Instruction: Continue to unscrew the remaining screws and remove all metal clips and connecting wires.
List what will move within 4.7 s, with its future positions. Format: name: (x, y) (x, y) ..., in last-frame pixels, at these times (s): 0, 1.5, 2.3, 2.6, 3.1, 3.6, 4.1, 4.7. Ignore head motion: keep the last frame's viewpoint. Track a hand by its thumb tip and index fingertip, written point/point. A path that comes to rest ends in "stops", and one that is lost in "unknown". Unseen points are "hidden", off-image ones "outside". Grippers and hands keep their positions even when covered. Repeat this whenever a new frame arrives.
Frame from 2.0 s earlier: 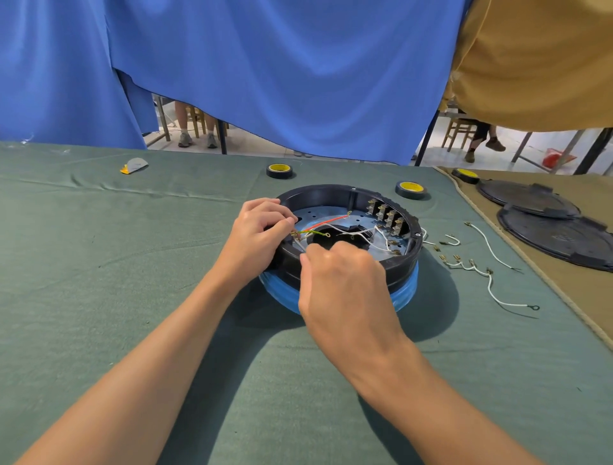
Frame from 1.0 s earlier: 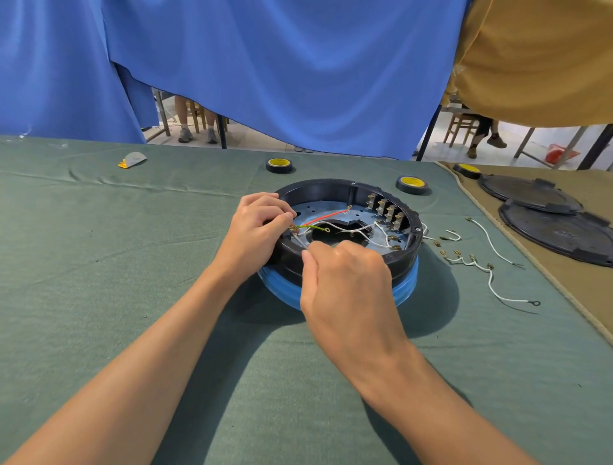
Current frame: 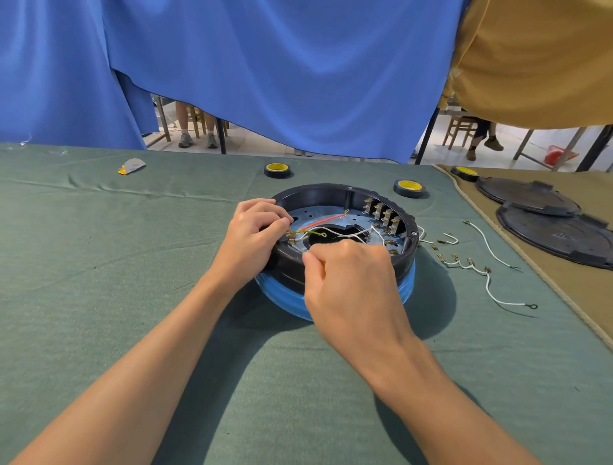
yellow-handled screwdriver: (297, 249) (292, 244) (295, 247) (294, 245) (381, 205) (353, 215) (346, 223) (364, 188)
branched white wire harness: (353, 235) (353, 235) (353, 235) (353, 235) (353, 235) (338, 232) (335, 233) (347, 207)
right hand: (304, 243)/(321, 272) (300, 288)/(298, 291) (300, 242)/(309, 266) (295, 246)/(295, 254) (367, 203)/(363, 201) (345, 239)/(363, 230) (355, 230)/(359, 227) (363, 208)/(371, 208)

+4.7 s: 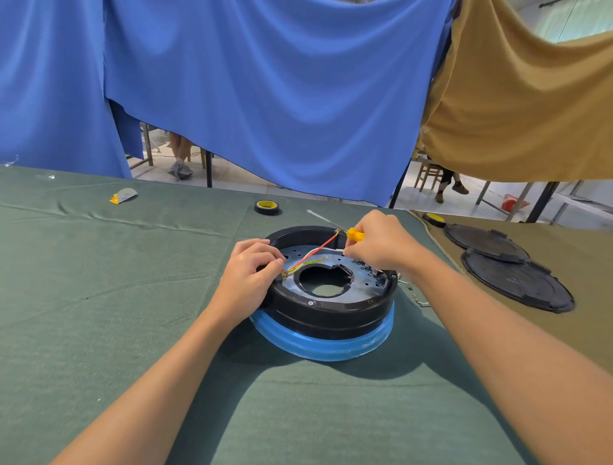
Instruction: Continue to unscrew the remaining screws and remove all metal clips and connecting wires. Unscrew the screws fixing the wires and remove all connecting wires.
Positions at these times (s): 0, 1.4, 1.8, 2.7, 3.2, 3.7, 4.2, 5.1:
black and blue cooker base: (325, 290) (330, 282) (326, 285) (311, 282) (307, 286) (304, 292) (302, 292) (310, 287)
yellow-handled screwdriver: (350, 233) (460, 276) (448, 306) (422, 288) (361, 283) (319, 280) (306, 283) (277, 285)
branched white wire harness: (335, 250) (448, 289) (447, 317) (447, 335) stops
left hand: (279, 261)/(285, 281) (373, 297)/(337, 309) (363, 304)/(317, 309) (348, 295)/(309, 301) (244, 262)/(253, 254) (247, 266)/(258, 260) (245, 269)/(268, 266) (243, 270)/(267, 267)
right hand: (348, 250)/(355, 251) (454, 287)/(460, 303) (450, 315)/(462, 324) (403, 283)/(433, 309) (346, 277)/(362, 275) (312, 275)/(311, 278) (299, 279)/(302, 295) (281, 292)/(283, 292)

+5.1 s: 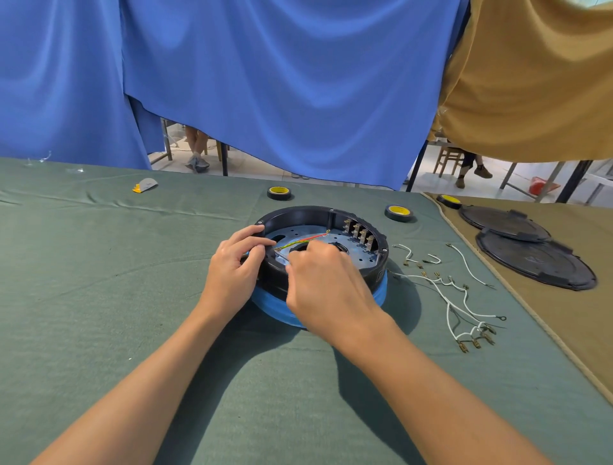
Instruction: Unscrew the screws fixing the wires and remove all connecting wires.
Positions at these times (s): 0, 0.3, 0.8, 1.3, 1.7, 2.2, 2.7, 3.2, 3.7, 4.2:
right hand: (289, 265)/(292, 265) (274, 309)/(284, 293) (282, 266)/(284, 263) (280, 272)/(282, 257) (286, 263)/(288, 271) (279, 279)/(284, 267) (284, 273)/(286, 265) (272, 304)/(283, 289) (278, 269)/(284, 261) (282, 269)/(281, 255)

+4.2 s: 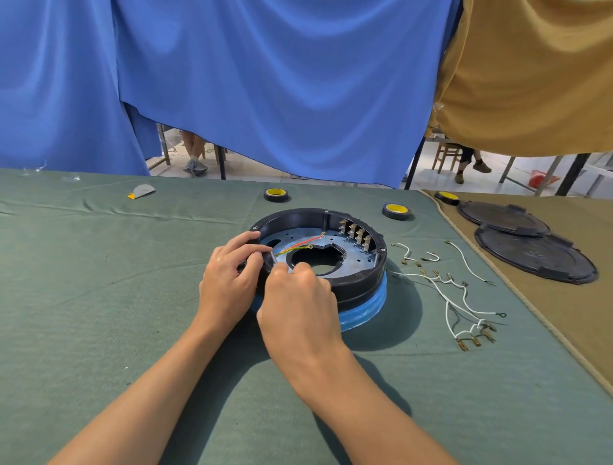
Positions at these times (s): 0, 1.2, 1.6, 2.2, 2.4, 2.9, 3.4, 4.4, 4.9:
right hand: (276, 272)/(276, 258) (279, 275)/(277, 263) (282, 276)/(282, 267) (282, 275)/(280, 268) (278, 272)/(275, 259) (282, 274)/(283, 269) (279, 278)/(281, 259) (288, 279)/(286, 266) (286, 277)/(282, 269)

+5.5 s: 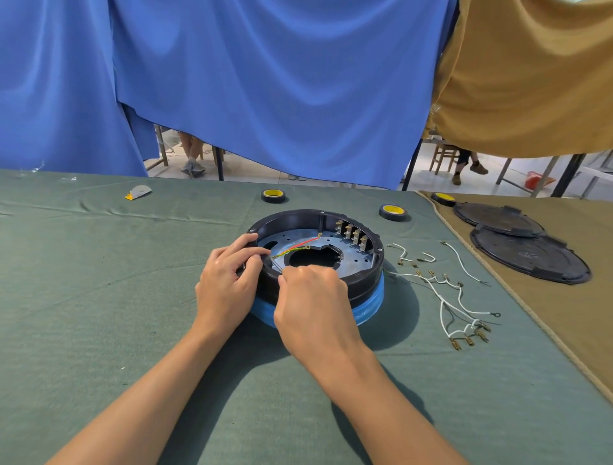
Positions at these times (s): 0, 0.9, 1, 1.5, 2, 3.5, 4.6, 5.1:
yellow-handled screwdriver: (277, 268) (277, 264) (277, 266) (285, 273) (278, 267) (313, 246) (327, 234) (429, 232)
yellow-green ground wire: (290, 250) (290, 250) (290, 250) (290, 250) (290, 250) (308, 267) (312, 249) (403, 246)
right hand: (280, 274)/(281, 278) (277, 278)/(278, 269) (279, 275)/(281, 273) (282, 279)/(278, 263) (276, 275)/(280, 275) (308, 255)/(303, 260) (319, 245)/(319, 249) (423, 257)/(433, 261)

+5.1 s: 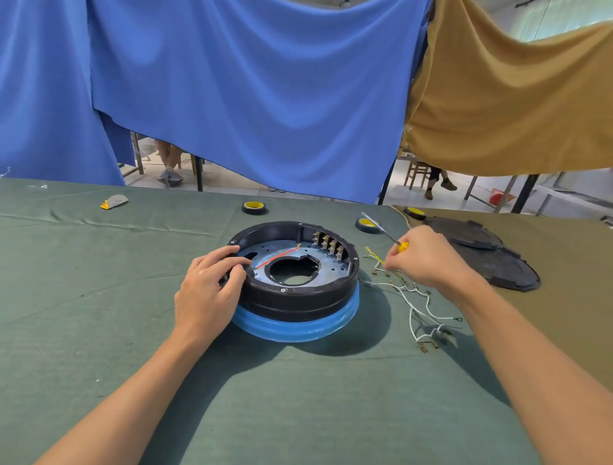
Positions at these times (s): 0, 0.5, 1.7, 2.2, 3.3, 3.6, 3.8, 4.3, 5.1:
black and blue cooker base: (294, 280) (294, 282) (282, 271) (275, 276) (272, 282) (268, 282) (270, 287) (278, 292) (280, 300)
yellow-handled screwdriver: (398, 244) (402, 301) (352, 265) (353, 256) (357, 269) (352, 265) (361, 261) (357, 286) (355, 279)
yellow-green ground wire: (375, 257) (381, 311) hidden hidden hidden hidden hidden hidden hidden
left hand: (235, 266)/(253, 260) (236, 267)/(255, 261) (236, 263)/(239, 254) (253, 266)/(252, 276) (275, 276)/(262, 286) (280, 270)/(248, 305) (295, 280)/(262, 321) (289, 254)/(282, 234) (328, 244)/(346, 239)
right hand: (394, 267)/(403, 271) (398, 319)/(403, 318) (329, 248)/(348, 280) (328, 245)/(354, 271) (322, 265)/(330, 272) (318, 270)/(322, 274) (336, 265)/(352, 269) (357, 282)/(353, 290) (353, 272)/(351, 274)

